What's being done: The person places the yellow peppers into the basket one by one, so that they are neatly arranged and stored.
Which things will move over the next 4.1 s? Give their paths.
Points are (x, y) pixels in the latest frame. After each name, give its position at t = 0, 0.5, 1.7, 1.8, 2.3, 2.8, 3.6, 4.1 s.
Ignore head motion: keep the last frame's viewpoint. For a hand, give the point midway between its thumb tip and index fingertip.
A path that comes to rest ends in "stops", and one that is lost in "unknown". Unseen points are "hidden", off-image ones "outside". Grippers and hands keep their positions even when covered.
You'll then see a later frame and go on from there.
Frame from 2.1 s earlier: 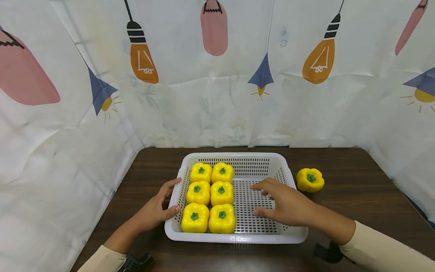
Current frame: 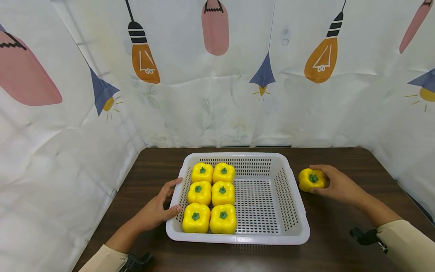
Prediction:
yellow bell pepper: (312, 180) (312, 180) (308, 170) (305, 170) (287, 179) (272, 192) (257, 206) (252, 210)
right hand: (307, 181) (307, 181) (302, 171) (300, 172) (281, 182) (265, 195) (249, 209) (243, 214)

